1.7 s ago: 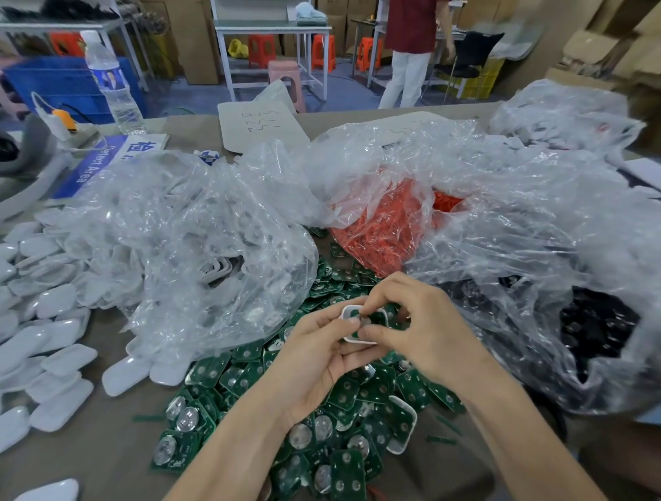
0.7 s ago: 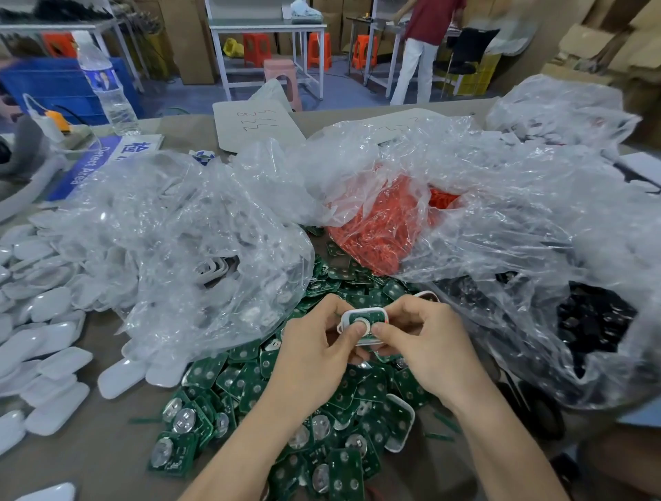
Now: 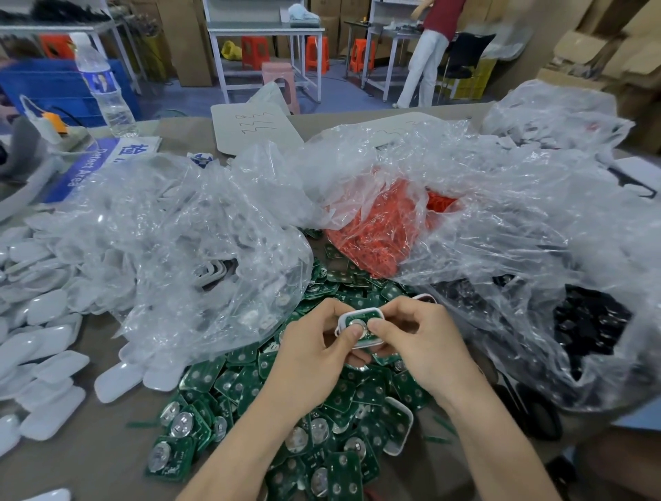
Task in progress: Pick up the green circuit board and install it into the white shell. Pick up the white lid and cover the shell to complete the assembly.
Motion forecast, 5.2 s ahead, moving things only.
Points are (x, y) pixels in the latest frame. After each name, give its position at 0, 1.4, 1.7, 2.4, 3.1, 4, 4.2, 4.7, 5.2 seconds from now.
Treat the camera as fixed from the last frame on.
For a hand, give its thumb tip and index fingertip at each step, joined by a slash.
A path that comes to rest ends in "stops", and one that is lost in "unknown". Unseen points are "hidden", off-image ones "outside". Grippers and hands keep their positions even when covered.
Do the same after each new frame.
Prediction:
green circuit board: (362, 325) (336, 308) (327, 304) (332, 303) (337, 309) (334, 308) (330, 311) hidden hidden
white shell with black and red button: (360, 327) (337, 315) (328, 309) (333, 308) (337, 313) (335, 321) (331, 320) (334, 326) (346, 326)
white plastic lid: (119, 381) (120, 387) (98, 348) (373, 291) (380, 280) (355, 311) (350, 311) (342, 314) (351, 315)
left hand: (358, 325)/(363, 326) (343, 318)/(348, 295) (333, 307)/(339, 287) (329, 309)/(346, 279) (334, 315)/(356, 296) (342, 321)/(368, 302) (330, 315)/(355, 293) (331, 316)/(360, 297) (346, 319)/(365, 292)
right hand: (366, 322)/(364, 324) (117, 388)/(107, 366) (43, 334)/(29, 309) (379, 294)/(365, 272) (368, 281)/(365, 276) (345, 325)/(335, 276) (338, 324)/(331, 270) (336, 328)/(329, 284) (342, 325)/(340, 300)

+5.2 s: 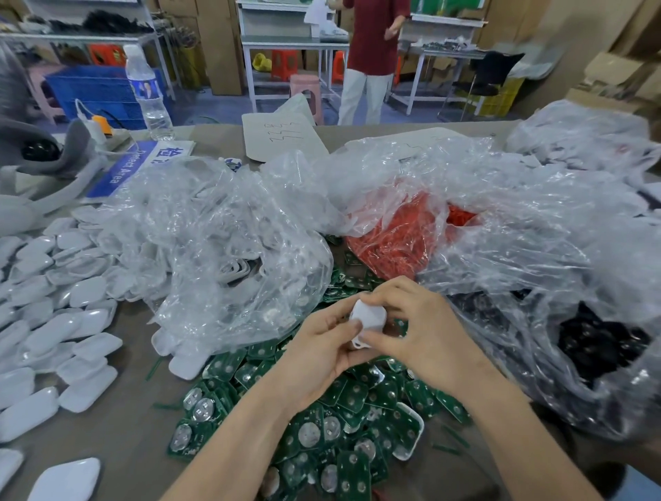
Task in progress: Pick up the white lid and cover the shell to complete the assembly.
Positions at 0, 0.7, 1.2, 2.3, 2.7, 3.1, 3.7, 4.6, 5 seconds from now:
white shell with black and red button: (362, 331) (370, 321) (366, 318) (358, 310) (354, 303) (370, 305) (371, 304) (372, 313) (376, 319)
white plastic lid: (368, 320) (370, 317) (367, 314) (358, 306) (354, 299) (370, 301) (372, 301) (372, 310) (376, 317)
left hand: (362, 324)/(383, 298) (358, 309)/(368, 309) (365, 318)/(369, 308) (363, 305)/(366, 305) (359, 301)/(368, 294) (352, 292)/(381, 306) (373, 307)/(377, 281) (371, 304)/(375, 290) (365, 304)/(380, 294)
right hand: (359, 329)/(358, 304) (378, 318)/(375, 304) (375, 314)/(374, 307) (368, 304)/(381, 348) (360, 301)/(373, 328) (376, 304)/(375, 292) (380, 300)/(374, 288) (375, 314)/(379, 300) (381, 315)/(379, 308)

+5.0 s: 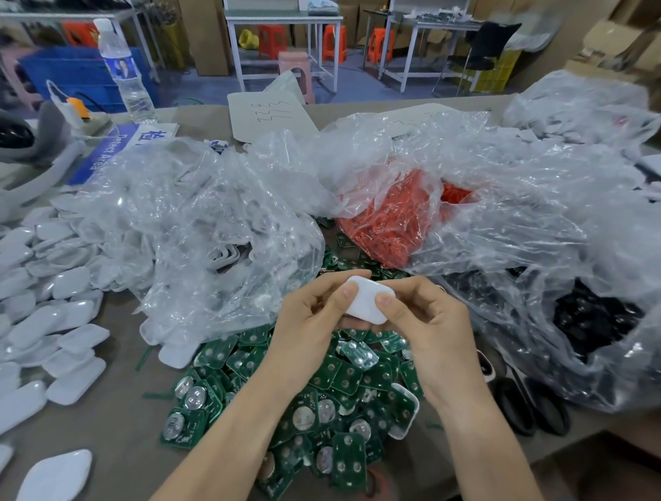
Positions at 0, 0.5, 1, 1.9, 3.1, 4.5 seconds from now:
left hand: (356, 287)/(372, 275) (362, 293)/(370, 288) (362, 290)/(371, 274) (363, 293)/(372, 273) (366, 301)/(372, 302) (359, 300)/(369, 299)
right hand: (373, 297)/(371, 290) (370, 302)/(369, 300) (367, 300)/(368, 293) (377, 303)/(373, 296) (370, 297)/(365, 297) (359, 300)/(357, 304)

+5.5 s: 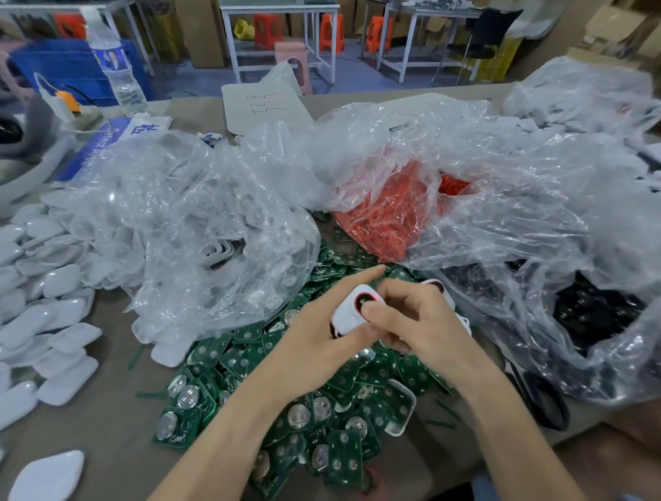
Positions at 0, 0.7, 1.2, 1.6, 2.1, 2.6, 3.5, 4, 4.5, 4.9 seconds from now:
white shell with black and red button: (355, 311) (360, 319) (360, 316) (358, 311) (371, 300) (376, 297) (371, 298) (351, 321) (358, 293) (370, 313)
white plastic lid: hidden hidden hidden hidden hidden hidden (371, 296) (351, 319) (358, 289) (370, 311)
left hand: (382, 322)/(386, 265) (389, 335)/(384, 297) (392, 330)/(372, 291) (392, 329)/(372, 290) (364, 302)/(372, 302) (372, 307)/(383, 292) (370, 306)/(379, 289) (355, 308)/(364, 313) (357, 290)/(366, 273) (350, 313)/(371, 285)
right hand: (359, 304)/(369, 324) (366, 314)/(351, 325) (358, 301)/(353, 325) (359, 294)/(357, 322) (363, 299)/(367, 314) (378, 294)/(376, 311) (391, 287)/(388, 324) (363, 311)/(384, 345) (363, 295)/(363, 284) (371, 305)/(364, 294)

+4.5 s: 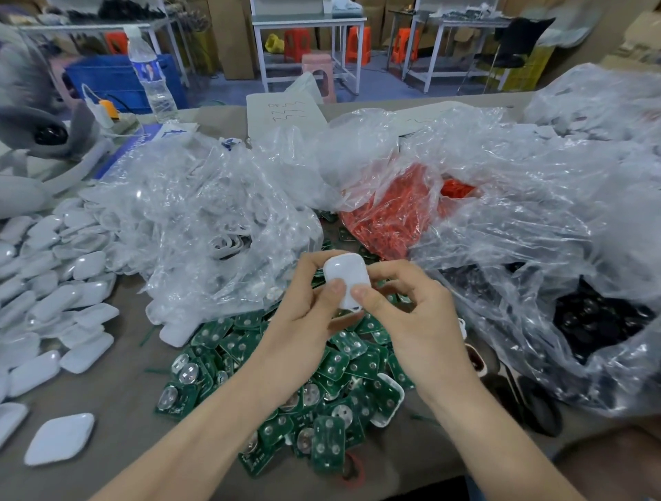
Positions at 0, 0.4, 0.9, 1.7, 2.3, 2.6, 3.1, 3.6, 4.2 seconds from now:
white shell with black and red button: (347, 283) (359, 304) (361, 285) (353, 299) (358, 298) (357, 296) (349, 302) (350, 298) (350, 291)
white plastic lid: (347, 280) (359, 302) (361, 283) hidden hidden hidden hidden hidden hidden
left hand: (345, 280)/(356, 265) (340, 303)/(361, 276) (347, 282)/(358, 265) (357, 301)/(361, 276) (354, 296)/(373, 273) (355, 299)/(371, 277) (344, 300)/(357, 289) (347, 298)/(359, 284) (343, 283)/(354, 272)
right hand: (352, 286)/(353, 275) (361, 296)/(353, 285) (353, 287)/(356, 276) (355, 308)/(356, 294) (366, 293)/(353, 283) (365, 290)/(351, 284) (350, 295)/(340, 288) (353, 291)/(344, 284) (357, 291)/(349, 278)

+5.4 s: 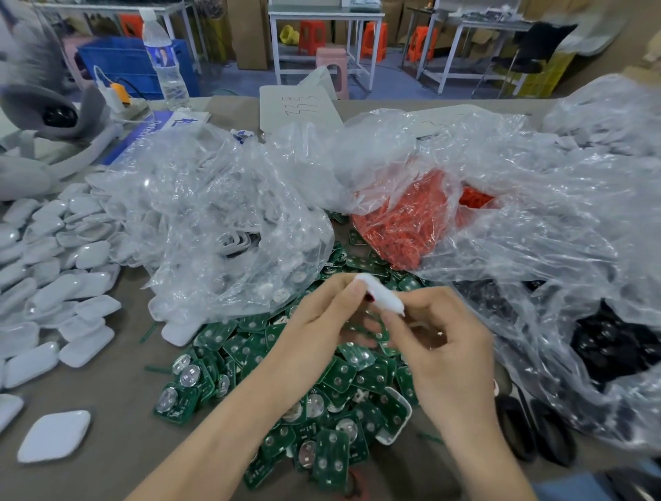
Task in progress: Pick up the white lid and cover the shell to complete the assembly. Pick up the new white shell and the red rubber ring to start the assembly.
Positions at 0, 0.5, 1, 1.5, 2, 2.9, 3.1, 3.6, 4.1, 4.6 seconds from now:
white shell with black and red button: (378, 294) (128, 342) (132, 344) (135, 346) stops
white plastic lid: (379, 292) (128, 340) (131, 342) (135, 344) stops
empty white shell with holes: hidden hidden hidden hidden hidden (285, 190) (318, 228) (324, 246) (338, 255) (345, 260)
red rubber ring: hidden hidden hidden hidden hidden hidden hidden hidden (399, 197) (356, 246)
clear plastic bag of white shells: (221, 226) (221, 226) (221, 226) (221, 226) (208, 232) (214, 225) stops
left hand: (363, 288)/(384, 291) (115, 309)/(140, 320) (152, 312)/(145, 318) (151, 304)/(156, 302) (265, 300)/(259, 308) (304, 187)/(281, 144) (322, 220)/(334, 193) (314, 232)/(336, 225) (335, 246)/(357, 232) (340, 249)/(362, 235)
right hand: (381, 313)/(382, 306) (401, 355)/(394, 346) (253, 220)/(251, 222) (258, 223)/(253, 216) (207, 224)/(211, 234) (284, 175)/(290, 184) (329, 215)/(324, 226) (470, 214)/(457, 208) (406, 199)/(400, 186) (360, 237)/(357, 230)

